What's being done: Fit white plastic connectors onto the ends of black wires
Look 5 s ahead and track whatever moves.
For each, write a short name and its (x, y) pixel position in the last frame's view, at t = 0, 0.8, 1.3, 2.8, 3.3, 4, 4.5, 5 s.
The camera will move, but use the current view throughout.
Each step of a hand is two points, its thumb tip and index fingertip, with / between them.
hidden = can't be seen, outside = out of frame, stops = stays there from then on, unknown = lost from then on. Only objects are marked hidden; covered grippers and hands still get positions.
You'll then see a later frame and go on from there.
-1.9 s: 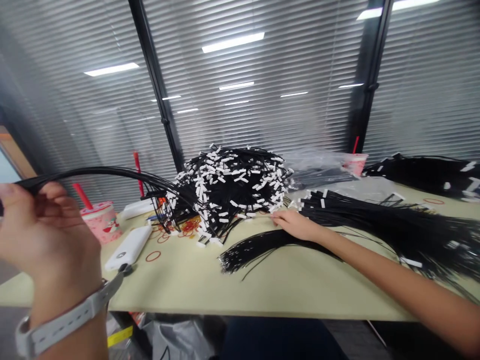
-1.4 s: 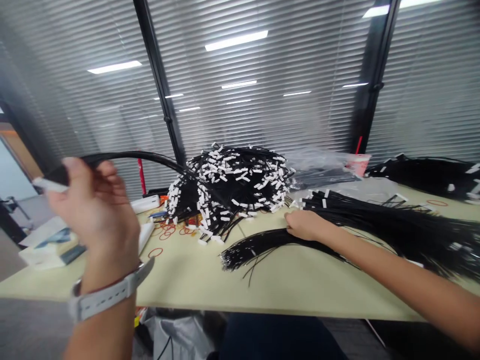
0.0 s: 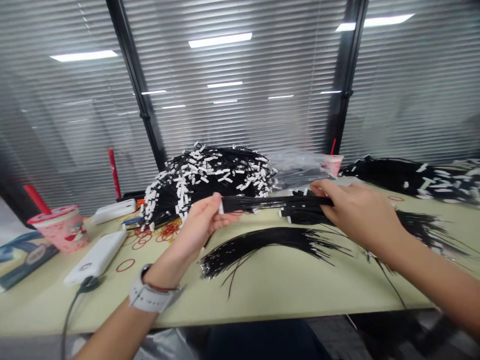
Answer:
black wire harness with white connector: (281, 202) (349, 210) hidden hidden hidden hidden hidden hidden
bundle of black wires with metal tips: (266, 236) (267, 233) (264, 233) (255, 235) (254, 236) (257, 237) stops
left hand: (221, 192)/(234, 205) (246, 253)/(246, 230) (235, 247)/(243, 236) (196, 239)/(201, 237) unknown
right hand: (330, 201)/(320, 192) (373, 209)/(392, 217) (319, 231)/(314, 217) (305, 216)/(297, 218) (332, 249)/(328, 250) (305, 229)/(301, 227) (299, 228)/(297, 227) (296, 222)/(294, 226)

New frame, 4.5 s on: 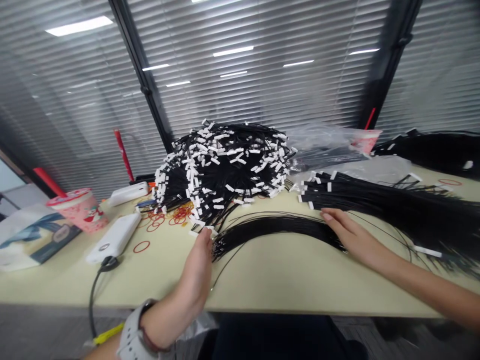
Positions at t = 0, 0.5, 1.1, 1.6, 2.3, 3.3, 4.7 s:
bundle of black wires with metal tips: (276, 223) (277, 223) (279, 222) (277, 227) (303, 220) (294, 218) (299, 216)
left hand: (205, 228)/(211, 227) (199, 234)/(207, 227) (201, 238)/(209, 225) (193, 201)/(205, 195) (260, 241)/(264, 225) (257, 240)/(264, 224) (235, 196)/(236, 196)
right hand: (325, 214)/(320, 213) (321, 208)/(316, 211) (300, 219)/(298, 210) (277, 226)/(277, 226) (256, 150)/(258, 142) (242, 106)/(244, 107) (283, 163)/(285, 167)

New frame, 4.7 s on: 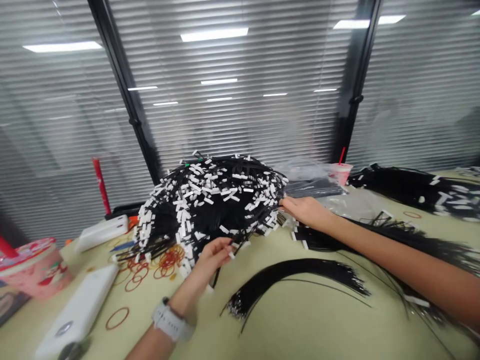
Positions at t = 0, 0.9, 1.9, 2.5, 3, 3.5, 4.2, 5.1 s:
black wire harness with white connector: (257, 226) (255, 241) (257, 238) (257, 241) (259, 242) (261, 247) stops
left hand: (235, 248)/(236, 245) (234, 262)/(238, 248) (240, 259)/(234, 251) (238, 261)/(236, 251) (237, 260)/(238, 249) (241, 269)/(244, 260) stops
right hand: (281, 210)/(283, 212) (257, 280)/(255, 288) (251, 268)/(249, 274) (254, 262)/(254, 269) (255, 261)/(257, 270) (256, 262)/(255, 268) (255, 265)/(255, 272) (256, 266)/(255, 273)

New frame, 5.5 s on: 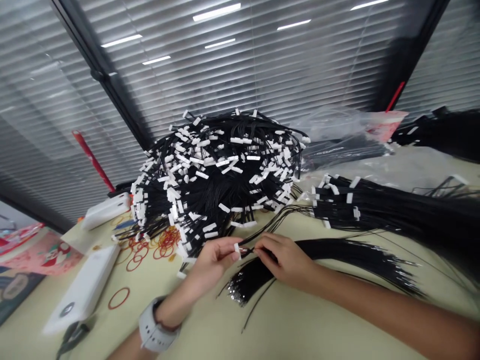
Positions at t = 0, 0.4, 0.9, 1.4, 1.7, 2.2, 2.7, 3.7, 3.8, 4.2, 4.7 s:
left hand: (244, 253)/(244, 241) (248, 254)/(247, 244) (247, 255)/(247, 245) (247, 258)/(246, 247) (244, 261)/(248, 251) (243, 266)/(249, 256) (244, 269)/(251, 258) (247, 271)/(258, 260) stops
right hand: (258, 249)/(257, 257) (259, 250)/(259, 257) (261, 250)/(259, 256) (260, 254)/(258, 260) (259, 258)/(257, 263) (259, 261)/(258, 267) (259, 262)/(258, 268) (258, 258)/(258, 266) (257, 258)/(257, 266) (257, 257)/(257, 265) (256, 263)/(256, 271)

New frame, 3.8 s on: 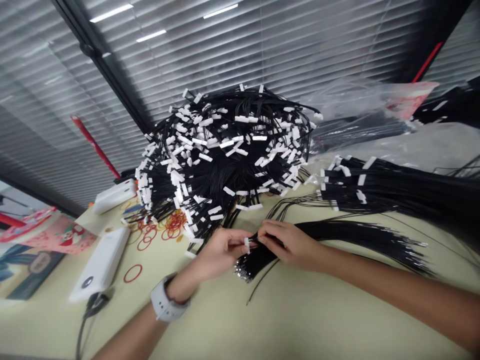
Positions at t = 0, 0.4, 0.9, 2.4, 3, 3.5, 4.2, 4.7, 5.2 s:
left hand: (253, 249)/(263, 239) (255, 249)/(263, 240) (254, 247)/(263, 240) (246, 233)/(246, 223) (252, 243)/(256, 232) (252, 243)/(256, 232) (253, 244)/(254, 233) (254, 246)/(255, 234) (253, 248)/(256, 236)

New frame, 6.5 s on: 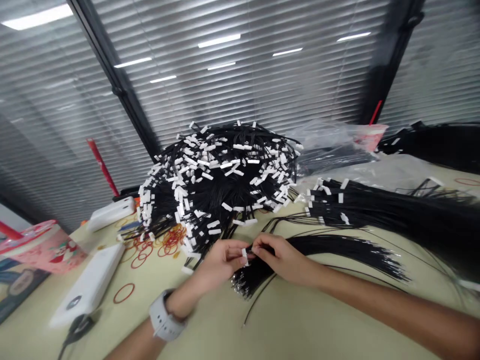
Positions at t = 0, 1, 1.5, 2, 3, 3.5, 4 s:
left hand: (252, 260)/(249, 246) (251, 259)/(259, 248) (250, 261)/(259, 249) (256, 264)/(261, 252) (255, 264)/(266, 258) (253, 262)/(259, 251) (253, 262)/(259, 252)
right hand: (254, 245)/(255, 254) (259, 253)/(256, 260) (256, 254)/(255, 261) (257, 257)/(257, 263) (258, 257)/(256, 263) stops

